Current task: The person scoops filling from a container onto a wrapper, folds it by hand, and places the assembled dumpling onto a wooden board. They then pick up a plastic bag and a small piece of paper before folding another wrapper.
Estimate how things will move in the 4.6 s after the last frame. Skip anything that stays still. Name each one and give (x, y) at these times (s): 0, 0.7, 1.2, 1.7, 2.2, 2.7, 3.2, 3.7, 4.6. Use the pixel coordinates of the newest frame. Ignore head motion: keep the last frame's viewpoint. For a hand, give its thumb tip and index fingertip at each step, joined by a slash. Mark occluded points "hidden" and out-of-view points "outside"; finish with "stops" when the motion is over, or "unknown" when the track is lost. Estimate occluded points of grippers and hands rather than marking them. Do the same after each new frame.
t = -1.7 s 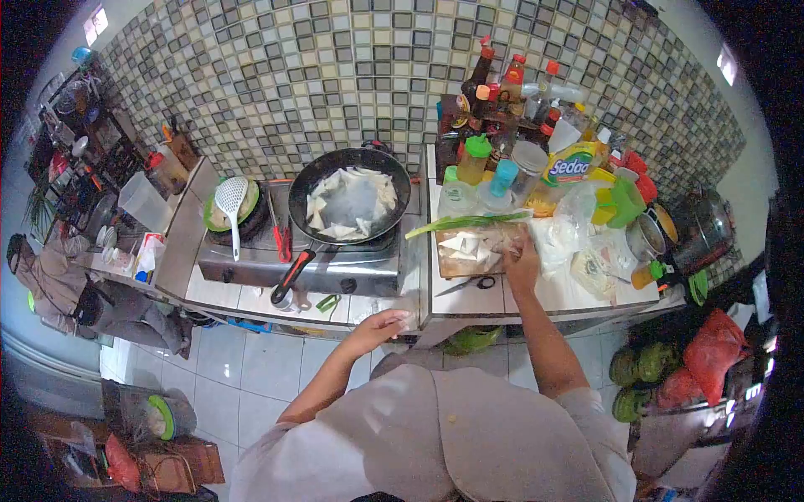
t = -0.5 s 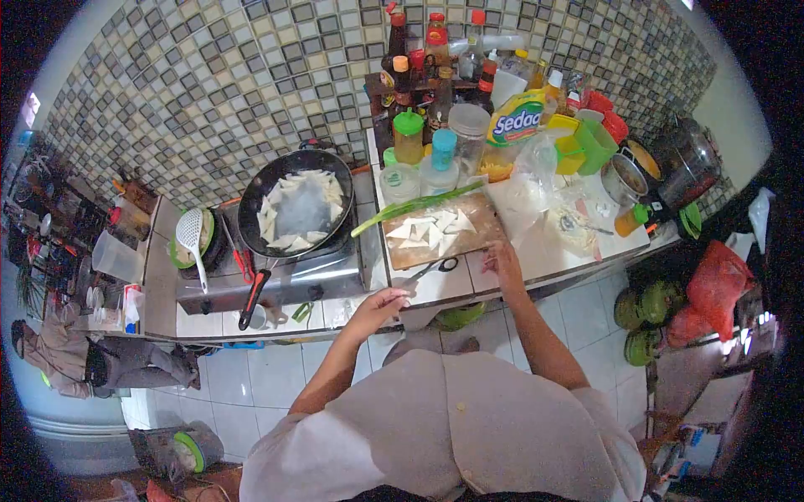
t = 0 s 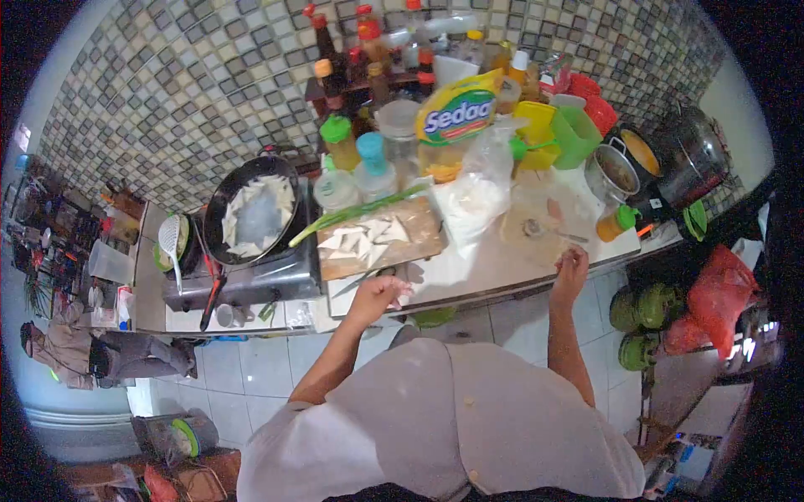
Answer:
left hand: (401, 287)/(407, 289) (475, 229)/(471, 229) (406, 231)/(398, 225) (395, 275)/(388, 269) (351, 325)/(353, 323) (298, 323)/(301, 320) (321, 319)/(308, 312) stops
right hand: (569, 252)/(569, 247) (594, 240)/(608, 230) (587, 216)/(595, 206) (541, 213)/(535, 210) (433, 223)/(432, 223) (414, 214)/(408, 204) (449, 239)/(447, 220) (467, 256)/(461, 237) (487, 261)/(484, 250)

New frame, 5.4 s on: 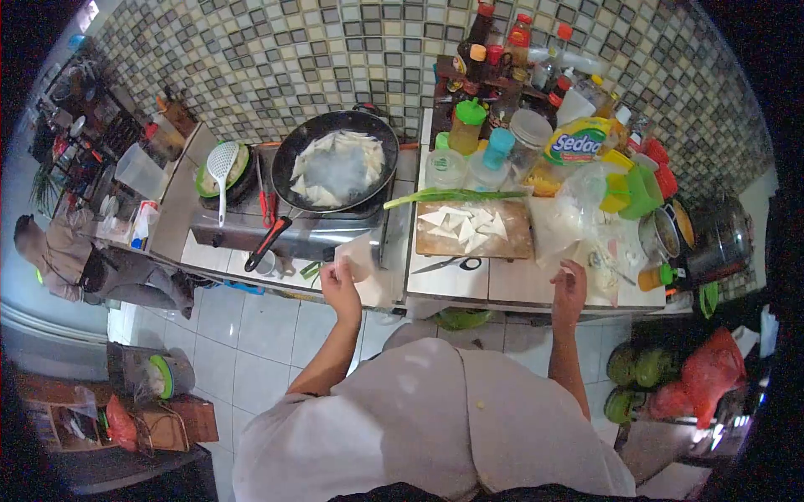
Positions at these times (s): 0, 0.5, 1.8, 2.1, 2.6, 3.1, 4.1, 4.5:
pink knife: (616, 272) (616, 272) (616, 272) (616, 272) (616, 272) (616, 272) (667, 270) (651, 253)
pale dumpling wrapper: (357, 257) (480, 277) (386, 285) (392, 271) (406, 271) (441, 270) (547, 267) (566, 267)
left hand: (340, 263)/(340, 267) (465, 273)/(469, 261) (377, 271)/(388, 273) (384, 259)/(394, 264) (398, 270)/(404, 266) (432, 257)/(450, 260) (555, 251)/(556, 246) (573, 261)/(567, 242)
right hand: (562, 273)/(562, 264) (508, 275)/(495, 270) (473, 231)/(472, 197) (506, 247)/(508, 239) (519, 283)/(520, 275) (609, 307)/(624, 304) (638, 301)/(644, 295) (629, 283)/(628, 270)

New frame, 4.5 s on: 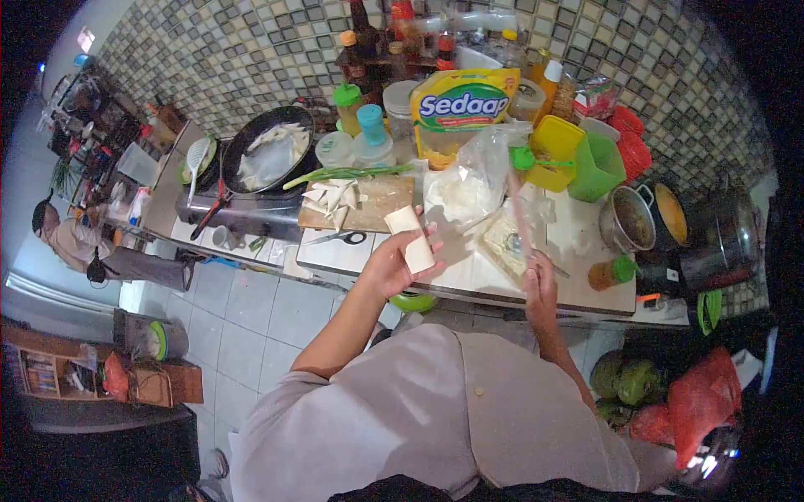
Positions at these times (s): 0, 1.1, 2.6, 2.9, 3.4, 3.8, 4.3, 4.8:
pink knife: (521, 223) (488, 272) (466, 246) (481, 248) (451, 267) (431, 265) (435, 262) (455, 263)
pale dumpling wrapper: (411, 240) (421, 229) (420, 235) (441, 237) (413, 256) (390, 258) (396, 256) (419, 252)
left hand: (415, 233)/(419, 213) (442, 239)/(432, 206) (438, 257)/(443, 254) (445, 236)/(449, 235) (408, 238)/(412, 230) (380, 243)/(390, 237) (388, 243)/(395, 240) (413, 229)/(417, 226)
right hand: (533, 270)/(536, 254) (508, 309)/(509, 296) (482, 276)/(478, 261) (501, 281)/(496, 267) (466, 299)/(460, 280) (452, 291)/(444, 276) (459, 291)/(451, 275) (474, 296)/(469, 279)

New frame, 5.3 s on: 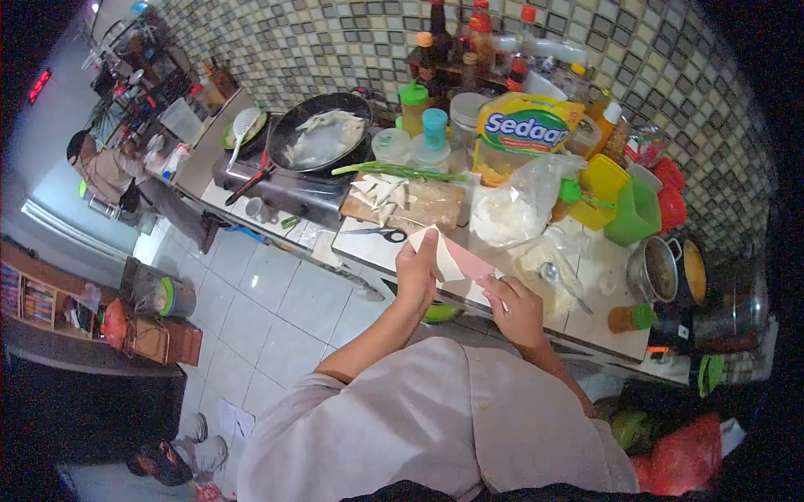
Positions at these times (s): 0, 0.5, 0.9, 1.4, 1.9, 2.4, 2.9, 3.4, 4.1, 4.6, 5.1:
clear plastic bag of flour: (519, 205) (519, 205) (519, 205) (519, 205) (519, 205) (519, 205) (519, 205) (519, 205) (513, 195) (512, 159) (498, 123)
pink knife: (470, 262) (453, 256) (492, 263) (497, 254) (487, 263) (565, 240) (601, 313) (590, 281) stops
pale dumpling wrapper: (437, 254) (420, 254) (461, 255) (462, 251) (444, 267) (471, 269) (429, 248) (389, 236) (325, 249) (289, 235) (292, 232)
left hand: (428, 231)/(435, 232) (406, 236)/(412, 234) (454, 234)/(459, 236) (457, 226)/(463, 227) (447, 249)/(451, 248) (484, 262)/(484, 261) (395, 222)/(422, 214) (394, 242)/(402, 230) (327, 252)/(343, 247) (289, 239)/(304, 234) (294, 251)/(303, 232)
right hand: (491, 296)/(487, 282) (478, 287)/(474, 273) (514, 294)/(510, 280) (530, 283)/(522, 269) (522, 289)/(515, 279) (576, 293)/(578, 276) (581, 347)/(588, 339) (580, 333)/(591, 320) (544, 175)/(546, 167) (569, 118)/(563, 108) (557, 61)/(552, 53)

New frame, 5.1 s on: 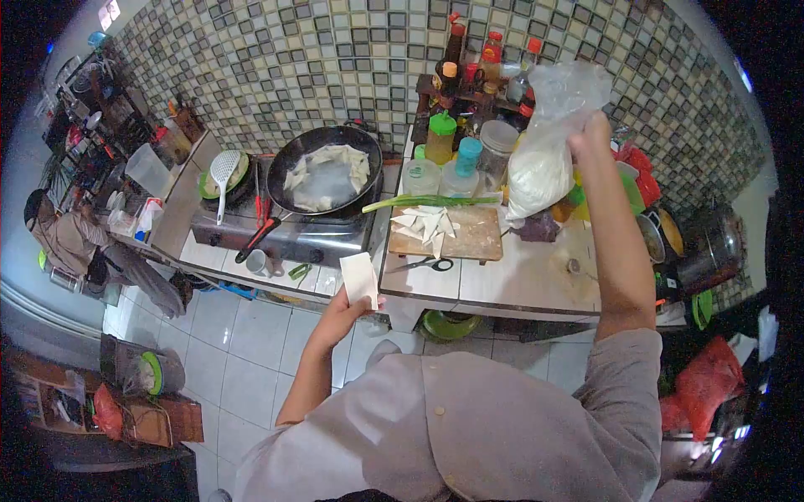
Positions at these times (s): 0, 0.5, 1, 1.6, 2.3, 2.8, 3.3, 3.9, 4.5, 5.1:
clear plastic bag of flour: (548, 151) (547, 145) (561, 160) (584, 177) (550, 210) (537, 204) (548, 205) stops
pale dumpling wrapper: (359, 280) (421, 293) (509, 314) (515, 319) (460, 334) (431, 332) (412, 331) (431, 317) (386, 340) (409, 338)
left hand: (370, 300)/(369, 278) (434, 310)/(431, 288) (523, 327)/(517, 312) (528, 325)/(513, 308) (469, 334)/(458, 318) (436, 334)/(432, 317) (417, 331)/(416, 318) (436, 317)/(439, 306) (387, 341)/(389, 325) (412, 338)/(414, 326)
right hand: (587, 98)/(579, 89) (550, 81)/(548, 76) (577, 89)/(574, 92) (594, 95)/(594, 99) (554, 148)/(546, 139) (556, 143)/(546, 140) (586, 243)/(596, 226) (553, 296)/(554, 294) (522, 253)/(526, 249) (509, 261)/(523, 231)

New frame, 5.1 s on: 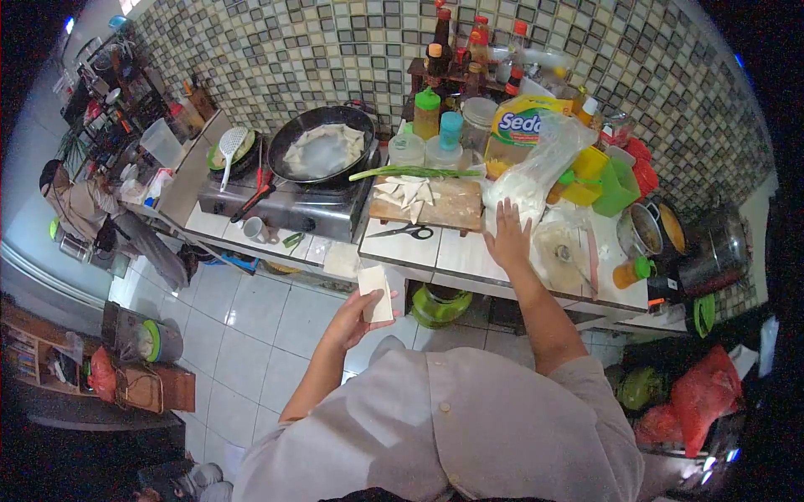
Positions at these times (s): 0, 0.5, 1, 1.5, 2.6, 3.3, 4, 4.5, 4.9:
pale dumpling wrapper: (374, 294) (393, 301) (460, 307) (523, 291) (512, 270) (467, 270) (427, 261) (423, 266) (418, 269)
rectangular dumpling wrapper strip: hidden hidden hidden hidden hidden hidden hidden (434, 246) (456, 212)
left hand: (375, 292)/(382, 283) (395, 301)/(401, 293) (444, 290)/(467, 292) (508, 275)/(532, 275) (517, 260)/(509, 246) (455, 247)/(472, 253) (414, 239)/(435, 246) (409, 245)/(433, 247) (404, 255)/(425, 255)
right hand: (488, 233)/(503, 203) (489, 226)/(509, 201) (501, 256)/(498, 242) (546, 280)/(547, 281) (522, 260)/(515, 252) (473, 248)/(470, 237) (440, 240)/(438, 231) (449, 232)/(450, 229) (467, 184)/(466, 182)

